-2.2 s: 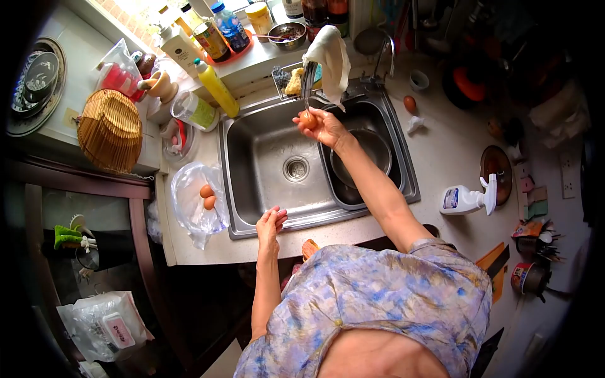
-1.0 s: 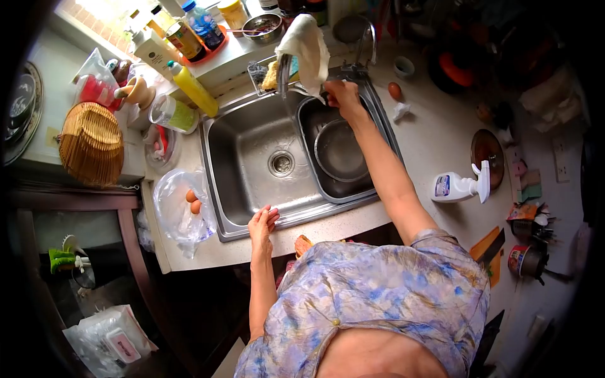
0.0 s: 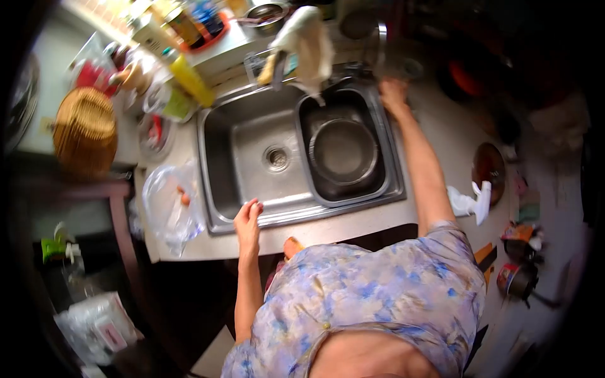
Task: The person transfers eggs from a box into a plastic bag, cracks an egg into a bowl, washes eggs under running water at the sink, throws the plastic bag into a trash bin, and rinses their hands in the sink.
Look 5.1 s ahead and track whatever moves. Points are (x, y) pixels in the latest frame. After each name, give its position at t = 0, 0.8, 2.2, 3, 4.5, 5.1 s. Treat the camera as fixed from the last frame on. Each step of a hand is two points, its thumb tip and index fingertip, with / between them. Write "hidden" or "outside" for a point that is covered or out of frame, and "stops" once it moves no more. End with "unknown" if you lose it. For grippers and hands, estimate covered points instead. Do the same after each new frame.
brown egg: (181, 190) (181, 190) hidden hidden (315, 126) (355, 87)
brown egg: (185, 200) (185, 200) hidden hidden (333, 128) (356, 96)
clear plastic bag: (174, 205) (174, 205) (201, 189) (192, 199) (174, 230) (163, 202)
left hand: (257, 204)/(257, 199) (180, 252)/(178, 248) (178, 211)/(164, 200) (156, 208)/(156, 206) (142, 253)/(141, 254) (143, 222)/(157, 217)
right hand: (386, 94)/(385, 82) (235, 169)/(237, 161) (178, 199)/(179, 197) (174, 205)/(173, 201) (335, 119)/(319, 114) (360, 85)/(350, 79)

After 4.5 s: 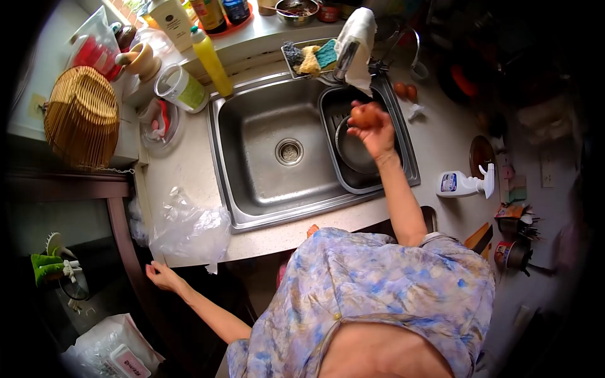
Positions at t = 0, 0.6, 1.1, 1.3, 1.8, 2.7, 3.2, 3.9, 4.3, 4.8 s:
brown egg: (359, 115) (385, 84) (387, 86) (387, 86) (387, 88) (328, 107) (323, 117) (321, 111) stops
brown egg: (370, 118) (384, 92) (387, 94) (386, 95) (387, 97) (321, 123) (333, 134) (324, 118) (327, 121) (332, 125)
clear plastic bag: (189, 232) (178, 200) stops
left hand: (153, 261)/(149, 263) (156, 224)/(168, 219) (168, 230)/(180, 227) (175, 240)/(185, 234) (174, 255)/(181, 250) (198, 278)/(198, 271) (200, 275)/(202, 267) (205, 273)/(207, 265) (209, 267)/(210, 261) (213, 265)/(213, 258)
right hand: (380, 109)/(361, 105) (393, 82)/(379, 76) (391, 85)/(379, 81) (391, 85)/(379, 81) (391, 89)/(381, 84) (331, 97)/(313, 106) (326, 114)/(316, 109) (321, 98)/(316, 103) (323, 95)/(315, 101) (327, 104)/(317, 108)

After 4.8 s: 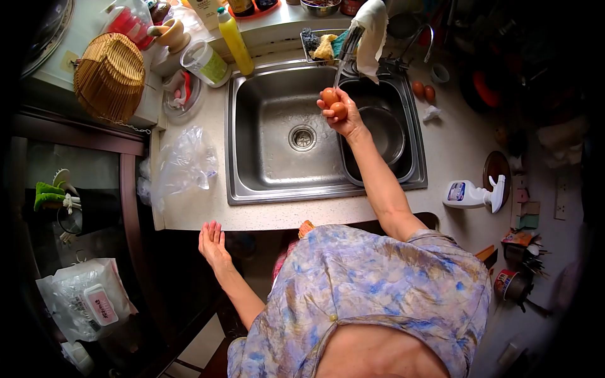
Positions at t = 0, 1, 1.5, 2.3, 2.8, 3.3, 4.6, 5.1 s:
brown egg: (329, 96) (325, 93) (325, 93) (332, 100) (325, 100) (315, 94) stops
brown egg: (338, 110) (331, 101) (337, 102) (348, 104) (341, 99) (330, 93) stops
right hand: (336, 90)/(326, 92) (332, 83)/(328, 85) (334, 88)/(327, 85) (354, 90)/(336, 87) (343, 85)/(328, 88) (333, 80)/(320, 83) stops

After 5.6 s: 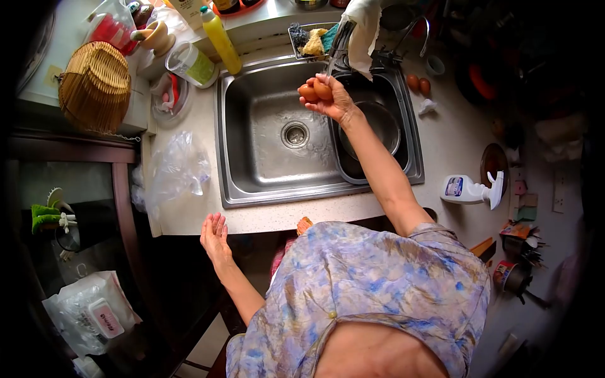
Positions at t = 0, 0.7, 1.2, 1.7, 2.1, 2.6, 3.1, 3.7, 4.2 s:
brown egg: (308, 93) (318, 93) (321, 92) (322, 89) (318, 89) (359, 88) (377, 76) (402, 89) hidden
brown egg: (323, 90) (334, 91) (337, 90) (339, 88) (336, 86) (369, 92) (387, 80) hidden hidden
left hand: (207, 219)/(211, 215) (208, 217)/(212, 213) (211, 214)/(216, 210) (214, 213)/(218, 209) (216, 210)/(220, 207) (224, 200)/(229, 197) (228, 198)/(233, 195) (235, 195)/(239, 192) (234, 194)/(239, 191)
right hand: (321, 76)/(312, 82) (330, 76)/(321, 83) (333, 75)/(323, 82) (336, 74)/(324, 80) (332, 72)/(319, 79) (368, 78)/(357, 78) (385, 65)/(381, 71) (415, 93)/(404, 90) (404, 109)/(406, 109)

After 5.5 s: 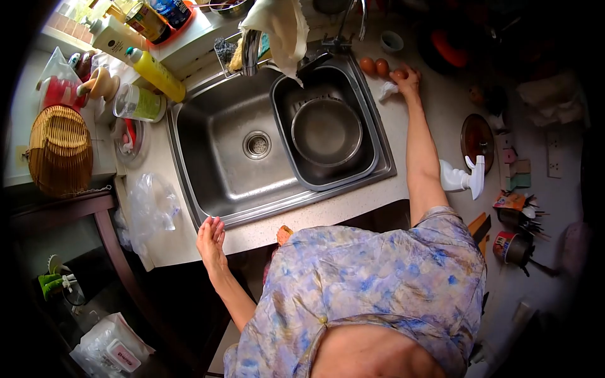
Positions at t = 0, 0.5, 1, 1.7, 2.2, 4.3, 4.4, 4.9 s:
brown egg: (404, 74) (410, 76) (414, 85) stops
clear plastic bag: (153, 210) (153, 210) (153, 210) (153, 210) (153, 210) (153, 210) (153, 210) (124, 211)
left hand: (206, 223)/(210, 218) (204, 226)/(209, 222) (226, 214)/(226, 215) (236, 155)/(239, 148) (263, 94)/(263, 87) (175, 207)/(163, 194) (151, 232)/(133, 216) (119, 228)/(115, 225)
right hand: (390, 74)/(402, 61) (394, 72)/(407, 63) (325, 59)/(327, 48) (267, 88)/(264, 97) (271, 98)/(272, 97) (246, 178)/(248, 169) (242, 180)/(241, 168) (199, 204)/(191, 175)

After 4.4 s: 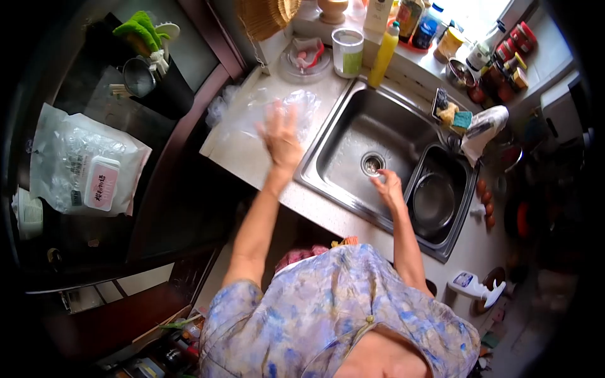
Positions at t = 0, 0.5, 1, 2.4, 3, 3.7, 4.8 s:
clear plastic bag: (276, 115) (267, 94) (344, 103) (270, 217) (255, 231) (242, 212) (240, 217)
left hand: (291, 135)/(298, 108) (263, 99)/(260, 93) (339, 114)/(331, 94) (271, 216)/(268, 205) (245, 235)/(247, 237) (247, 225)/(248, 226) (240, 242)/(240, 242)
right hand: (375, 178)/(380, 170) (355, 161)/(368, 140) (353, 96)/(360, 89) (271, 244)/(274, 201) (267, 235)/(264, 229) (252, 220)/(248, 214) (246, 245)/(244, 242)

